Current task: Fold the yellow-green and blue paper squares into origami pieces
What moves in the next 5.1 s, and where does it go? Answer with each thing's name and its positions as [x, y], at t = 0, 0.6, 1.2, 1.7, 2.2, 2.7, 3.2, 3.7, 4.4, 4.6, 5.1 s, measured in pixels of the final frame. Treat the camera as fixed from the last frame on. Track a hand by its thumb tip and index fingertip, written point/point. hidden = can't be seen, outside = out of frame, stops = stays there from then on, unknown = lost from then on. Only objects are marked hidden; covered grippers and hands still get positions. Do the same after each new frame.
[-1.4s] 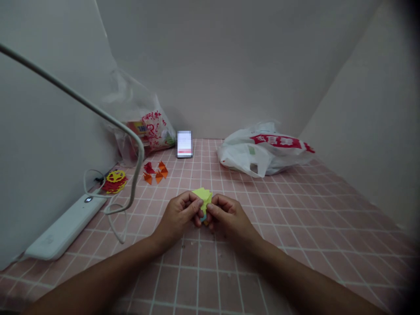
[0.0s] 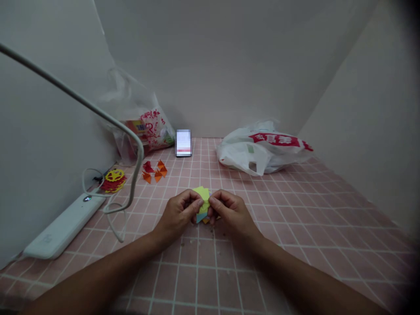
left hand: [204, 201]/[201, 205] [207, 203]/[205, 210] [203, 203]/[201, 208] [203, 203]/[201, 210] [205, 201]/[201, 210] [206, 208]/[207, 197] [205, 200]/[203, 204] [206, 204]/[206, 206] [207, 205]/[204, 209] [207, 206]/[204, 208] [207, 208]/[204, 212]
right hand: [208, 197]/[211, 207] [209, 197]/[212, 206] [206, 204]/[207, 206] [204, 205]/[207, 210] [207, 199]/[212, 210] [211, 194]/[216, 206] [206, 200]/[210, 206] [210, 196]/[210, 207] [207, 200]/[209, 208] [206, 200]/[209, 209] [204, 204]/[209, 212]

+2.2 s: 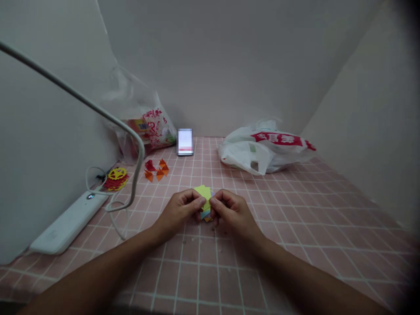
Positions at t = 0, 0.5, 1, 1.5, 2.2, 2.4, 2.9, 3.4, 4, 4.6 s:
left hand: [207, 200]/[203, 208] [208, 206]/[209, 195] [207, 199]/[205, 203] [208, 203]/[208, 205] [209, 203]/[206, 207] [209, 204]/[206, 207] [209, 207]/[206, 211] [205, 197]/[203, 206] stops

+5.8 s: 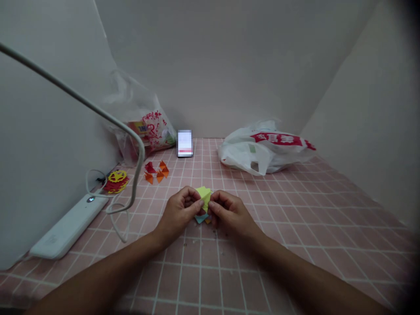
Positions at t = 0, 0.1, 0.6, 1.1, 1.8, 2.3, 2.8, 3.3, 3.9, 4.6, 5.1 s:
left hand: [207, 202]/[199, 201] [207, 202]/[201, 204] [207, 203]/[200, 200] [206, 199]/[202, 205] [208, 202]/[201, 208] [210, 202]/[203, 210] [210, 204]/[202, 212] [207, 201]/[204, 212] [207, 199]/[203, 210] [203, 196]/[202, 205] [204, 197]/[201, 205]

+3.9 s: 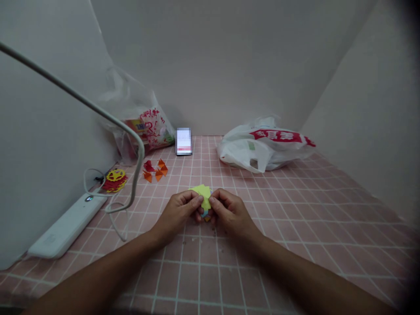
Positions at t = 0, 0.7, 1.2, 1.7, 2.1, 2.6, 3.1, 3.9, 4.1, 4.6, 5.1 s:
small folded yellow-green paper: [205, 204] [205, 202] [205, 202] [204, 204] [203, 205] [203, 208] [203, 214] [205, 198] stops
left hand: [205, 197]/[201, 208] [202, 194]/[201, 203] [203, 195]/[200, 203] [204, 196]/[199, 204] [205, 198]/[198, 204] [204, 201]/[198, 205] [205, 206]/[199, 208] [206, 202]/[201, 205] [205, 200]/[199, 203] [207, 205]/[204, 209] [203, 200]/[201, 205]
right hand: [209, 198]/[210, 208] [208, 196]/[211, 206] [208, 197]/[210, 207] [208, 197]/[211, 207] [207, 200]/[209, 209] [206, 205]/[211, 214] [203, 205]/[207, 216] [206, 200]/[210, 206] [205, 201]/[208, 208] [207, 201]/[210, 206] [208, 202]/[210, 211]

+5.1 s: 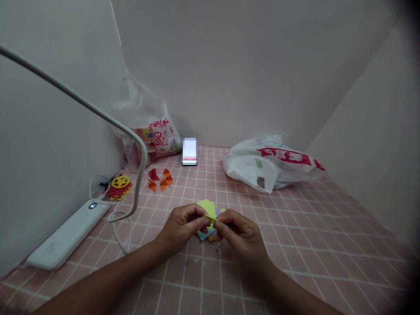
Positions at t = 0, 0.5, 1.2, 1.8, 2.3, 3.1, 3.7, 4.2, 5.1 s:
left hand: [209, 220]/[206, 225] [209, 220]/[206, 224] [208, 221]/[206, 227] [211, 217]/[207, 226] [212, 219]/[205, 226] [212, 220]/[207, 224] [217, 228]/[209, 235] [213, 219]/[206, 216] [212, 220]/[204, 216]
right hand: [214, 223]/[216, 232] [217, 222]/[217, 231] [216, 215]/[217, 223] [214, 216]/[218, 227] [215, 215]/[219, 226] [208, 222]/[212, 223] [211, 221]/[219, 228] [213, 219]/[216, 224] [210, 223]/[215, 226]

